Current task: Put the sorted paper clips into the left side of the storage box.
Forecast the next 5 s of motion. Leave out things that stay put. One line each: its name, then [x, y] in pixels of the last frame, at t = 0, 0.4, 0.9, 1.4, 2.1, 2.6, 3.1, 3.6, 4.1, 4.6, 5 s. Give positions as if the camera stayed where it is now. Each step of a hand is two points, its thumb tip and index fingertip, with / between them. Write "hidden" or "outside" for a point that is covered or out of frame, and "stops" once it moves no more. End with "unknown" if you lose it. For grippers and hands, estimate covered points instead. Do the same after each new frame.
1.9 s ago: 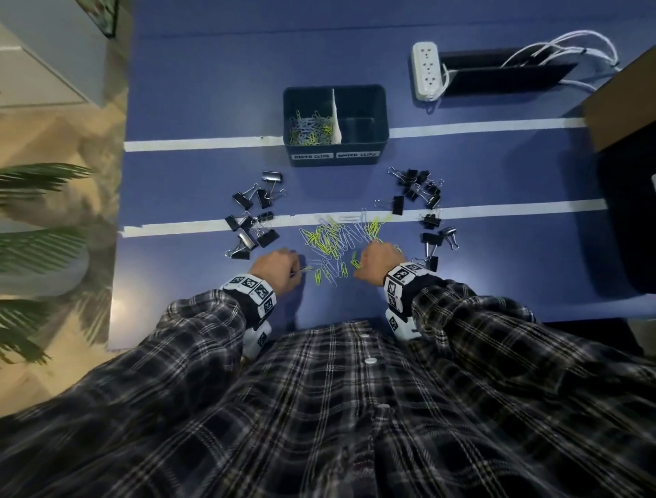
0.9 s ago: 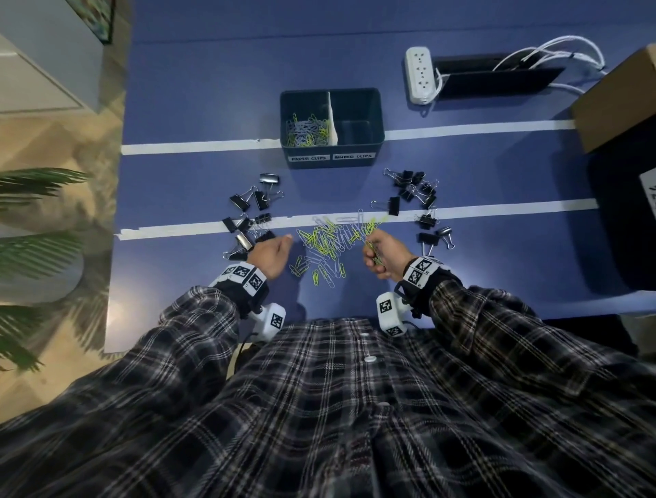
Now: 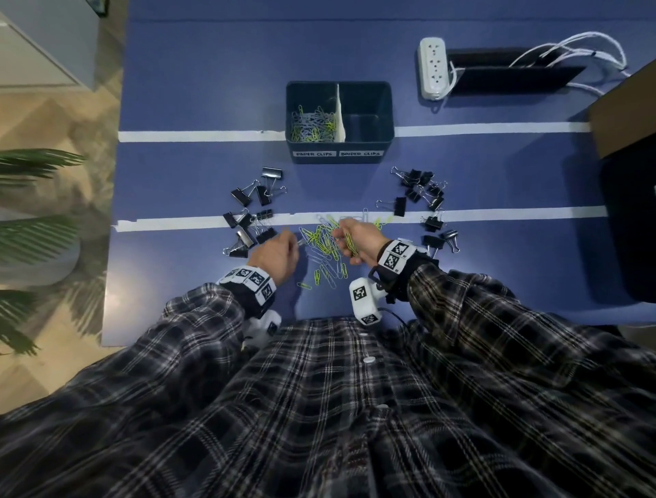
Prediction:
pile of yellow and silver paper clips: [324, 249] [324, 249] [324, 249] [344, 250] [335, 267] [323, 266] [326, 263] [326, 263] [326, 263] [326, 263] [320, 262]
bunch of yellow paper clips: [350, 243] [336, 127] hidden hidden hidden hidden hidden hidden hidden hidden hidden
left hand: [296, 242]/[292, 244] [286, 124]/[281, 131] [322, 113]/[323, 105] [339, 230]/[355, 215] [312, 263]/[320, 242] [306, 264]/[306, 243] [302, 249]/[305, 248] [281, 230]/[298, 234] [291, 275]/[279, 261] [283, 272]/[279, 269] [276, 269]/[280, 261]
right hand: [343, 224]/[336, 237] [344, 100]/[330, 113] [377, 154]/[358, 160] [379, 255]/[370, 236] [359, 271]/[360, 243] [358, 255]/[353, 253] [367, 239]/[365, 231] [370, 219]/[374, 238] [364, 228]/[372, 244] [367, 245]/[364, 256] [350, 259]/[354, 249]

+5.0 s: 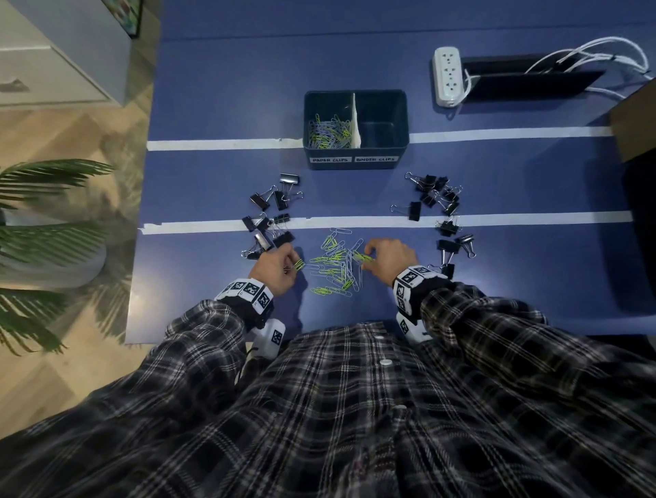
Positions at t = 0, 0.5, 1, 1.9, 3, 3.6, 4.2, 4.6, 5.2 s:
left hand: [292, 271]/[296, 263] [290, 251]/[290, 265] [322, 249]/[313, 250] [323, 225]/[315, 229] [311, 194]/[311, 190] [335, 237]/[340, 222] [340, 274]/[341, 245] [338, 276]/[338, 248] [334, 268]/[331, 250]
right hand: [365, 262]/[368, 253] [375, 250]/[370, 245] [397, 229]/[399, 243] [391, 247]/[395, 242] [363, 175]/[362, 179] [371, 267]/[355, 242] [375, 276]/[373, 251] [366, 278]/[371, 261] [378, 264]/[378, 262]

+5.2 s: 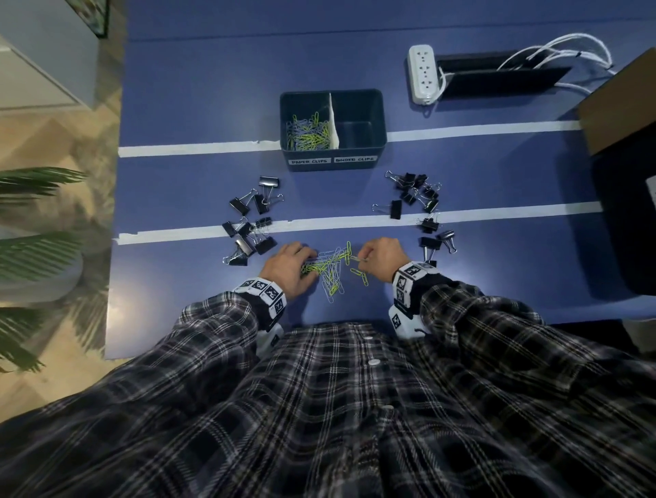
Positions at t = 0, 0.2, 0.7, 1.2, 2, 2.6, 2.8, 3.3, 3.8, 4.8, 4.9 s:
pile of yellow and silver paper clips: [331, 268] [332, 267] [333, 268] [334, 266] [342, 273] [338, 255] [341, 257] [339, 256] [335, 259] [326, 267] [326, 267]
left hand: [318, 271]/[315, 253] [320, 267]/[318, 250] [316, 263]/[315, 256] [317, 256]/[316, 252] [355, 250]/[339, 271] [361, 273]/[357, 265] [366, 278]/[350, 264] [354, 269]/[350, 269] [355, 261]/[348, 261] [300, 245]/[305, 257] [292, 253]/[304, 257]
right hand: [362, 264]/[362, 262] [367, 256]/[369, 252] [386, 223]/[396, 243] [406, 233]/[412, 254] [396, 264]/[405, 270] [394, 268]/[387, 262] [390, 263]/[402, 262] [400, 257]/[406, 257] [389, 265]/[394, 265] [361, 275]/[365, 265] [363, 271]/[365, 265]

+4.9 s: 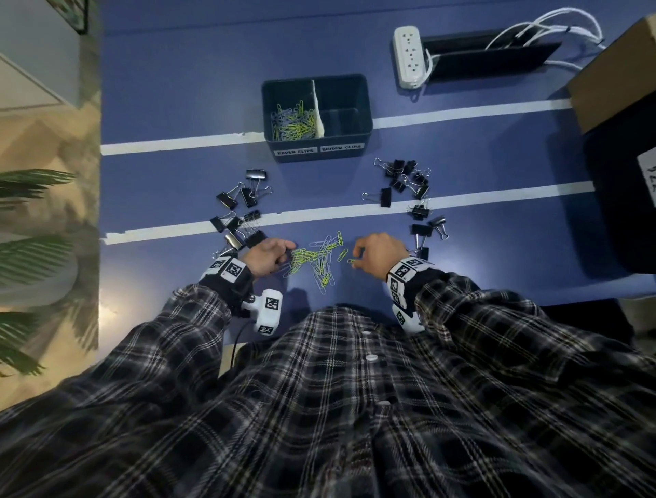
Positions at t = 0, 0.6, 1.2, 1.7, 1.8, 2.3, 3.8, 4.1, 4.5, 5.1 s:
left hand: [283, 246]/[295, 249] [294, 262]/[276, 259] [294, 275]/[287, 274] [287, 270]/[282, 267] [286, 267]/[282, 264] [290, 236]/[295, 243] [279, 96]/[279, 113] [294, 100]/[298, 103] [303, 265]/[303, 243] [303, 260]/[297, 257]
right hand: [354, 261]/[357, 255] [356, 238]/[352, 234] [336, 245]/[341, 228] [340, 240]/[340, 239] [342, 242]/[343, 241] [350, 239]/[350, 238] [302, 75]/[305, 89] [333, 141]/[325, 144] [337, 270]/[331, 244] [336, 252]/[327, 238]

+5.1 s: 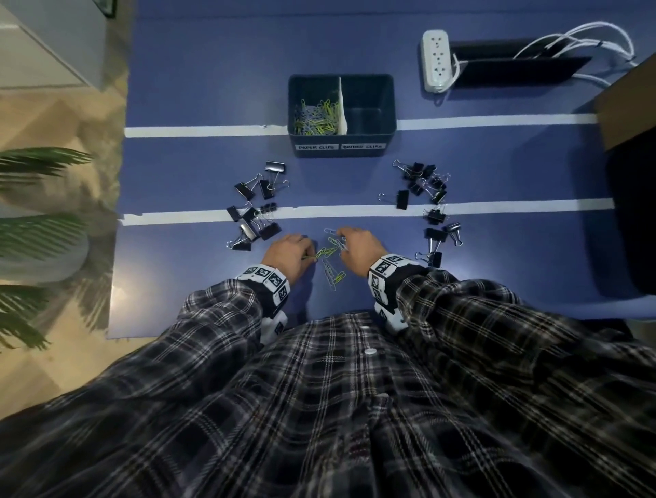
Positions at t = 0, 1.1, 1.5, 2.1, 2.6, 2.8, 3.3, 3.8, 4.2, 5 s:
left hand: [315, 256]/[309, 252] [306, 235]/[306, 239] [294, 232]/[288, 244] [307, 269]/[287, 263] [305, 274]/[298, 271] [303, 269]/[297, 263] [286, 259]/[282, 260] [276, 261]/[281, 275] [295, 274]/[286, 266] [302, 254]/[294, 269]
right hand: [349, 250]/[341, 235] [377, 213]/[380, 236] [374, 230]/[378, 242] [358, 258]/[359, 249] [366, 238]/[367, 240] [383, 233]/[379, 237] [360, 207]/[359, 222] [327, 224]/[324, 213] [336, 222]/[338, 220] [384, 209]/[389, 229]

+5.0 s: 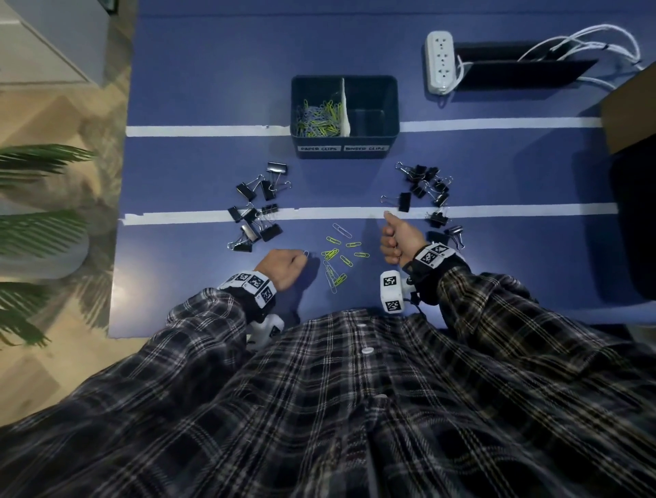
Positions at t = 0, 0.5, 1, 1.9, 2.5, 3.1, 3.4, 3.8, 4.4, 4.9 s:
small bunch of mixed paper clips: hidden hidden hidden [377, 266] [374, 267] [382, 244] [385, 254] [366, 258] [340, 265] [360, 139]
small bunch of silver paper clips: hidden hidden hidden [325, 279] [319, 273] [318, 270] [318, 269] [308, 256] [300, 249] [307, 125]
left hand: [303, 256]/[295, 271] [301, 247]/[309, 248] [327, 278]/[327, 264] [324, 278]/[318, 270] [323, 277]/[317, 264] [320, 269]/[315, 263] [319, 270]/[312, 264] [311, 262]/[303, 257] [299, 254]/[291, 253] [310, 128]/[298, 146]
right hand: [386, 212]/[391, 232] [374, 234]/[364, 245] [364, 257]/[367, 257] [377, 271]/[379, 265] [378, 265]/[376, 264] [376, 235]/[372, 239] [373, 239]/[373, 245] [340, 269]/[347, 264] [343, 267]/[346, 269] [351, 132]/[354, 130]

